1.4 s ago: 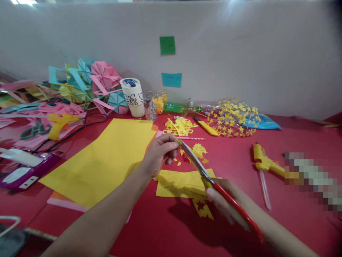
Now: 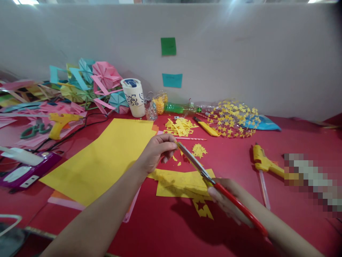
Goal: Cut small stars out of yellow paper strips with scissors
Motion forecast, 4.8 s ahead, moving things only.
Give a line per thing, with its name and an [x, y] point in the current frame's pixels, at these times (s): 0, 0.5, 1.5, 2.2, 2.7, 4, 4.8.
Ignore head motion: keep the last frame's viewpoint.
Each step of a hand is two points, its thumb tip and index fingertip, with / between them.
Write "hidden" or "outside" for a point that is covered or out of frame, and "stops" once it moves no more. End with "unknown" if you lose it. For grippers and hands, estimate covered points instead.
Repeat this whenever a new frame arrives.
red-handled scissors: [212, 182] [212, 182] [210, 182] [211, 183] [220, 174] [233, 156] [231, 157]
cut-up yellow paper remnant: [180, 148] [179, 148] [194, 143] [195, 144] [187, 149] [194, 151] hidden
left hand: [177, 145]/[175, 147] [177, 145]/[175, 146] [181, 145]/[178, 150] [181, 145]/[182, 150] [174, 143]/[172, 148] [200, 148]/[195, 152] [174, 141]/[176, 142]
right hand: [203, 186]/[217, 201] [202, 187]/[217, 200] [205, 188]/[213, 203] [202, 187]/[215, 203] [208, 177]/[218, 193] [222, 157]/[229, 171] [221, 157]/[227, 172]

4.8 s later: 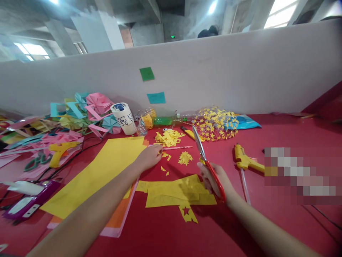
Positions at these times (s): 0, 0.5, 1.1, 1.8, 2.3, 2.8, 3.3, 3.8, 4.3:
red-handled scissors: [206, 161] [206, 162] [206, 162] [206, 161] [206, 162] [205, 162] [209, 159] [213, 158] [212, 158]
yellow paper strip with drawn stars: hidden hidden hidden hidden [174, 189] [177, 186] [171, 189] [183, 189] [181, 188]
thin pink patterned pen: [177, 148] [177, 148] [165, 137] [179, 146] [184, 147] stops
left hand: [161, 153]/[164, 154] [165, 159]/[164, 147] [164, 148]/[164, 152] [173, 148]/[172, 150] [178, 156]/[176, 156] [182, 184]/[182, 177] [182, 180]/[182, 172] [188, 201]/[190, 193] [177, 170]/[175, 170]
right hand: [197, 162]/[206, 175] [196, 163]/[205, 176] [196, 164]/[204, 176] [198, 162]/[205, 175] [195, 165]/[204, 175] [195, 165]/[202, 175] [198, 161]/[206, 172] [200, 167]/[210, 179] [199, 169]/[209, 180]

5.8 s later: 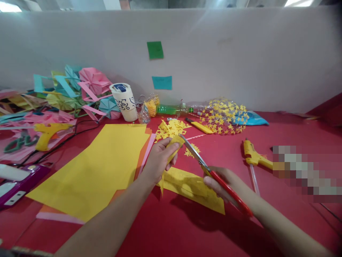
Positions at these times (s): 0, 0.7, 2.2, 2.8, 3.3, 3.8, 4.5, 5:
yellow paper strip with drawn stars: [170, 151] [169, 152] [167, 151] [171, 161] [180, 172] [181, 172] [177, 172] [169, 164]
left hand: [180, 143]/[178, 147] [179, 144]/[177, 148] [179, 144]/[174, 150] [179, 144]/[178, 153] [179, 147]/[179, 154] [179, 147]/[181, 152] [178, 146]/[180, 150] [177, 144]/[175, 151]
right hand: [200, 180]/[214, 187] [202, 180]/[211, 192] [202, 178]/[214, 191] [201, 180]/[211, 191] [202, 182]/[208, 196] unknown

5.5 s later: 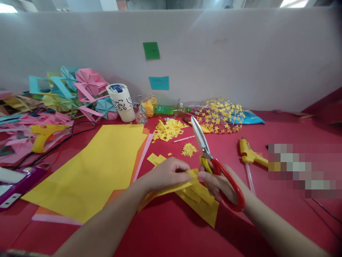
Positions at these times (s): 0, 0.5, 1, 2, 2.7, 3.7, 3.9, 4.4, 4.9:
red-handled scissors: [212, 159] [222, 153] [216, 160] [204, 174] stops
yellow paper strip with drawn stars: [170, 187] [183, 155] [186, 151] [157, 132] [156, 132] [152, 129] [155, 132] stops
left hand: [191, 176]/[183, 184] [198, 174]/[191, 186] [198, 164]/[193, 175] [171, 141]/[174, 147] [171, 141]/[173, 148] [170, 141]/[171, 148] stops
right hand: [196, 172]/[207, 182] [205, 163]/[215, 176] unknown

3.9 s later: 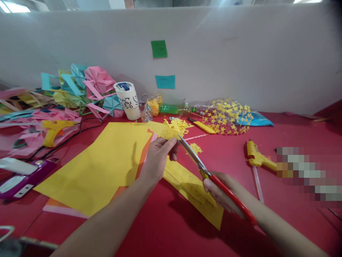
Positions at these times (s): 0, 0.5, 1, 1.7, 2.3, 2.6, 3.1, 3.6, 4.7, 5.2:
yellow paper strip with drawn stars: [162, 130] [161, 130] [163, 130] [166, 130] [155, 138] [145, 145] [148, 148] [150, 147] [169, 122] [173, 129]
left hand: [176, 139]/[177, 146] [176, 139]/[177, 146] [175, 139]/[176, 146] [175, 140]/[175, 147] [174, 140]/[176, 147] [178, 141]/[181, 152] [179, 142]/[183, 152] [179, 142]/[183, 151] [171, 136]/[170, 143] [174, 138]/[174, 144]

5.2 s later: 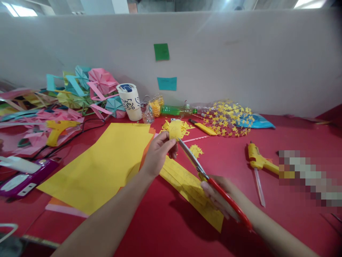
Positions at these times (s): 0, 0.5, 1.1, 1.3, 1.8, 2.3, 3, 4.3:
yellow paper strip with drawn stars: [175, 130] [177, 131] [178, 133] [178, 133] [177, 133] [176, 131] [174, 130] [182, 134]
right hand: [196, 184]/[210, 196] [200, 181]/[210, 197] [200, 187]/[215, 197] [201, 183]/[215, 196] [198, 185]/[216, 197] [202, 182]/[213, 196] [206, 182]/[212, 198] [200, 183]/[214, 197]

